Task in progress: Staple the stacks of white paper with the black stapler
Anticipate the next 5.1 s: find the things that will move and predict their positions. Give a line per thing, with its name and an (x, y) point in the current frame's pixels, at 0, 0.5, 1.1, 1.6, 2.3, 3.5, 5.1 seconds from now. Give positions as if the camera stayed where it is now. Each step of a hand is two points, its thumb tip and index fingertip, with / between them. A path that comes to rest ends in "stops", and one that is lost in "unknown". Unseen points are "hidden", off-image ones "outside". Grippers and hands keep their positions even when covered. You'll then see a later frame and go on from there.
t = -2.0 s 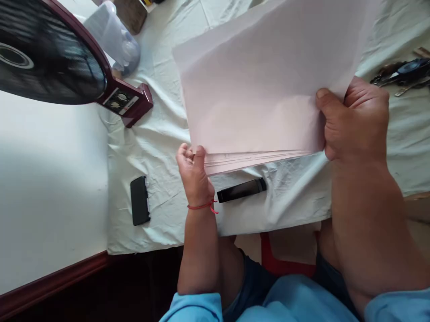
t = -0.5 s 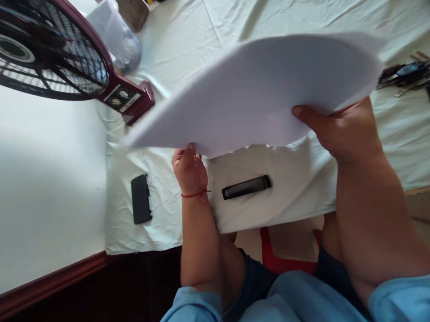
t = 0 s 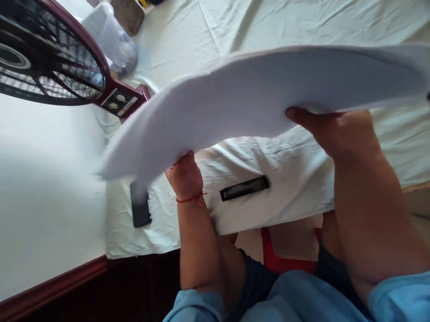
stack of white paper: (245, 97) (244, 86) (263, 84) (259, 96) (284, 81) (265, 114) hidden
black stapler: (244, 188) (244, 188) (244, 188) (244, 188) (244, 188) (199, 177) (205, 176)
left hand: (195, 150)/(185, 152) (198, 142)/(201, 144) (196, 138)/(203, 148) (201, 142)/(203, 146) (219, 164)/(217, 159) (206, 178)/(205, 168) (214, 173)/(211, 173)

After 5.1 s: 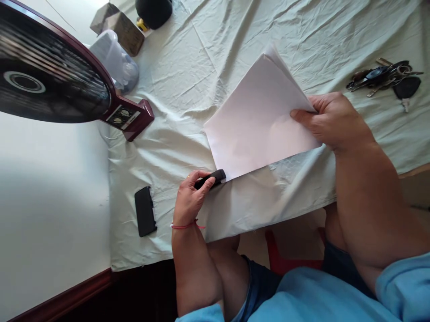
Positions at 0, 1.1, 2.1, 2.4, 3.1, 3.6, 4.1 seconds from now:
stack of white paper: hidden (264, 104) (258, 99) (257, 95) (257, 92) (256, 97) (235, 84)
black stapler: (208, 181) (231, 186) stops
left hand: (216, 177)/(213, 178) (214, 153)/(206, 165) (199, 153)/(203, 160) (200, 152)/(206, 152) (199, 154)/(204, 157) (195, 155)/(195, 162) (184, 151)/(187, 162)

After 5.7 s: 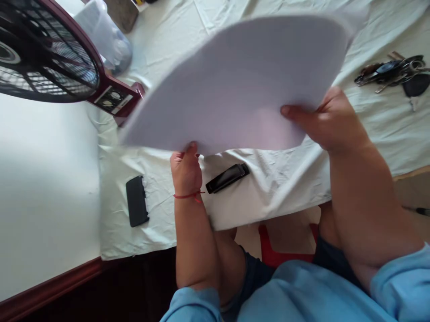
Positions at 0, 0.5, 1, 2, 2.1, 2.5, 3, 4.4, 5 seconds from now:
stack of white paper: (245, 89) (258, 76) (258, 72) (293, 99) (297, 96) (298, 102) (294, 101) (274, 84) (271, 80)
left hand: (195, 141)/(193, 145) (198, 130)/(199, 153) (197, 133)/(197, 151) (220, 152)/(219, 152) (219, 152)/(220, 154) (229, 155)/(230, 161) (229, 154)/(231, 161) (210, 142)/(208, 159) (200, 141)/(210, 147)

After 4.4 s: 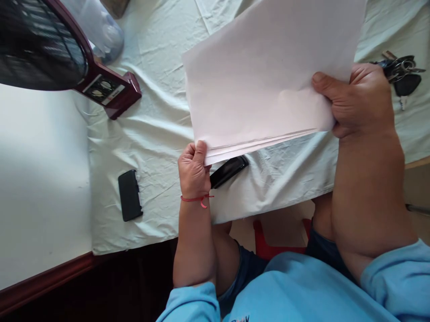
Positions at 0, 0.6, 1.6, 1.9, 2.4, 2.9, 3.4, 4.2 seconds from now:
stack of white paper: (270, 79) (267, 74) (258, 84) (262, 82) (260, 82) (258, 82) (255, 81) (240, 91)
left hand: (205, 136)/(203, 153) (195, 135)/(206, 141) (188, 135)/(193, 149) (197, 137)/(195, 149) (188, 135)/(196, 141) (186, 136)/(191, 150) (179, 135)/(196, 137) (182, 141)/(170, 141)
right hand: (301, 75)/(311, 73) (308, 71)/(316, 67) (299, 86)/(304, 81) (302, 80)/(309, 76) (302, 81)/(310, 74) (300, 82)/(310, 75) (300, 75)/(305, 74) (288, 105)/(283, 90)

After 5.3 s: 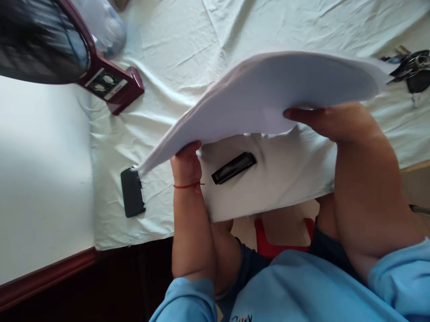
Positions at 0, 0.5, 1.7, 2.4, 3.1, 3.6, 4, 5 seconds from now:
stack of white paper: (262, 97) (244, 64) (290, 87) (297, 93) (293, 94) (292, 55) (270, 68) (269, 89)
black stapler: (234, 167) (234, 167) (234, 167) (222, 164) (224, 164) (230, 177) stops
left hand: (194, 141)/(186, 145) (197, 128)/(198, 135) (231, 157)/(220, 142) (231, 168)/(232, 156) (233, 163)/(231, 161) (225, 145)/(222, 155) (209, 137)/(204, 148) (204, 137)/(199, 148)
right hand: (283, 114)/(288, 84) (294, 82)/(297, 86) (310, 89)/(318, 94) (326, 100)/(327, 99) (322, 99)/(322, 98) (327, 68)/(341, 56) (302, 71)/(315, 71) (296, 74)/(302, 82)

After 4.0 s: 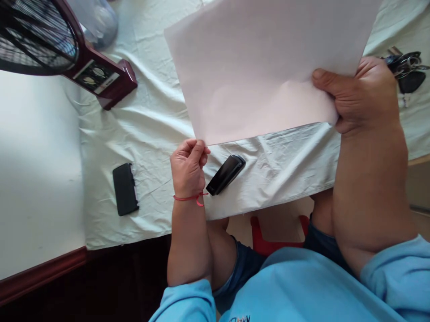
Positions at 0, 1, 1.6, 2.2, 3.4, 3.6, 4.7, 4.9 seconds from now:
stack of white paper: (267, 64) (266, 86) (258, 79) (250, 65) (252, 82) (239, 101) (263, 91) (243, 95)
left hand: (206, 134)/(200, 145) (200, 134)/(195, 145) (188, 129)/(193, 139) (181, 131)/(182, 138) (170, 135)/(171, 146) (172, 133)/(172, 138) (180, 141)/(178, 144) (188, 136)/(179, 139)
right hand: (299, 68)/(312, 70) (293, 71)/(299, 80) (291, 80)/(303, 77) (299, 71)/(295, 75) (280, 110)/(285, 81) (277, 117)/(281, 83) (279, 114)/(287, 89) (279, 111)/(283, 90)

